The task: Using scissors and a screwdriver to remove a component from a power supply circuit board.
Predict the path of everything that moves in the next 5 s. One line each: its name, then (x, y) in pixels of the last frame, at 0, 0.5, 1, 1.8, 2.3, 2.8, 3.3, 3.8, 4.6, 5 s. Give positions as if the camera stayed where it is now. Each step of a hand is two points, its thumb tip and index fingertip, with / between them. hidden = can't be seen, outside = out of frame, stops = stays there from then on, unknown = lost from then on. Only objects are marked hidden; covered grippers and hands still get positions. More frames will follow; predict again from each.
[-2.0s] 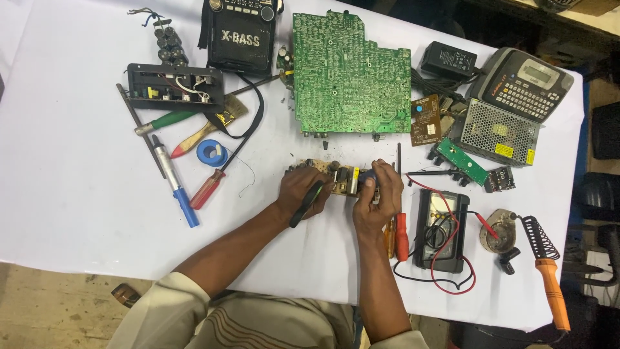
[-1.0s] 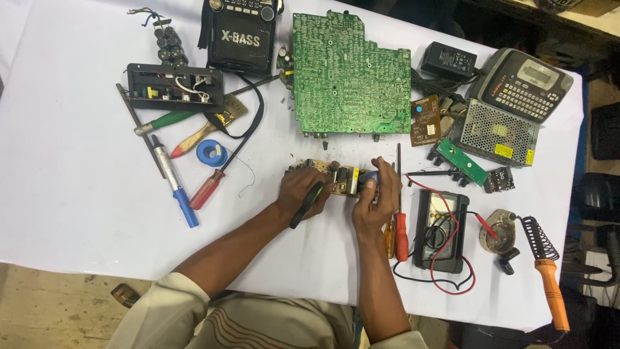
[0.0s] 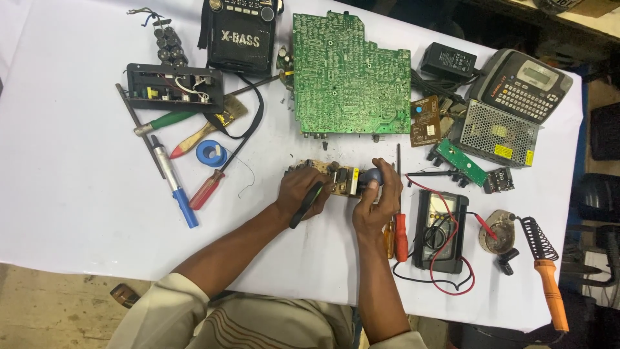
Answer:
green and black scissors: (309, 202) (308, 204) (314, 199) (330, 201) (331, 201) (336, 198) stops
left hand: (334, 181)/(326, 188) (335, 184)/(324, 190) (338, 181)/(331, 181) (332, 187)/(342, 167) (328, 184)/(339, 170) stops
right hand: (376, 183)/(379, 162) (365, 178)/(375, 161) (363, 177)/(375, 161) (363, 176)/(382, 159) (361, 177)/(380, 161) (361, 177)/(376, 162) (363, 178)/(374, 164) (362, 176)/(374, 166) (367, 181)/(373, 167) (368, 181)/(377, 168)

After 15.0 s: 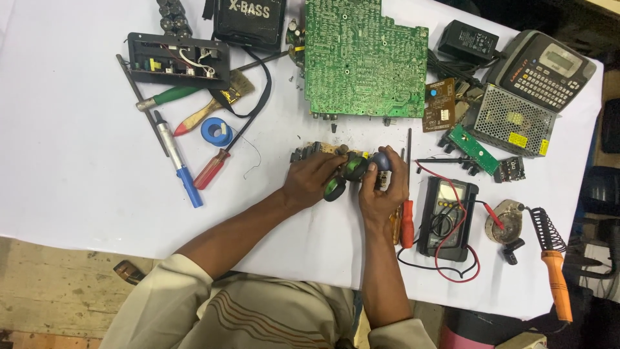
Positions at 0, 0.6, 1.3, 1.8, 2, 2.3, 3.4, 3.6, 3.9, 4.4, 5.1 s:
blue-handled screwdriver: (381, 162) (381, 162) (382, 161) (380, 163) (380, 162) (380, 163) (381, 161) (380, 161) (381, 161) (392, 176) (369, 171)
right hand: (376, 164)/(388, 150) (376, 164)/(388, 151) (374, 163)/(386, 150) (376, 163)/(388, 151) (376, 163)/(388, 151) (375, 164)/(388, 150) (376, 163)/(389, 150) (376, 163)/(390, 150) (377, 163)/(391, 151) (387, 183)/(403, 168) (363, 171)/(373, 159)

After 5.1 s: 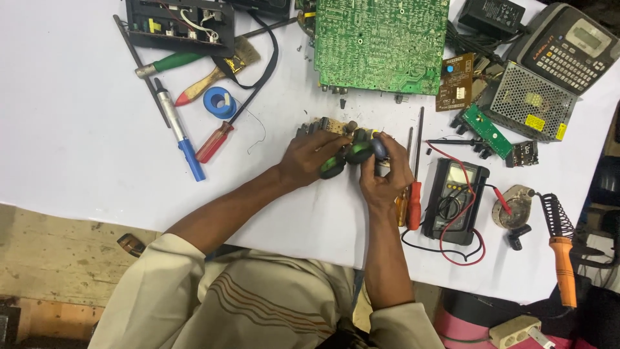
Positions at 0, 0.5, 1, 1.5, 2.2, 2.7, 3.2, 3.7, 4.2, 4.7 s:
green and black scissors: (346, 158) (333, 147) (327, 147) (328, 156) (325, 146) stops
blue-handled screwdriver: (379, 148) (370, 144) (375, 145) (374, 144) (376, 151) (377, 150) (362, 142) stops
left hand: (344, 149)/(351, 138) (336, 144)/(341, 132) (335, 146)/(342, 136) (336, 150)/(343, 139) (334, 144)/(338, 136) stops
right hand: (373, 149)/(383, 136) (365, 145)/(378, 133) (369, 146)/(381, 134) (367, 146)/(379, 134) (369, 155)/(385, 144) (370, 160)/(389, 146) (353, 148)/(370, 133) stops

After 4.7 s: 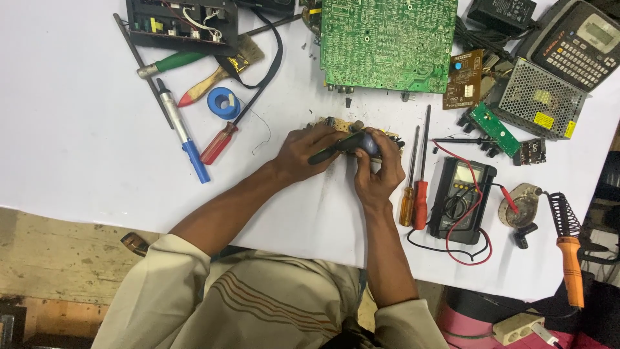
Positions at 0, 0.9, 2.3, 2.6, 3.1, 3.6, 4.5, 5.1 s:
green and black scissors: (336, 148) (327, 144) (330, 141) (331, 142) (332, 141) (330, 140) stops

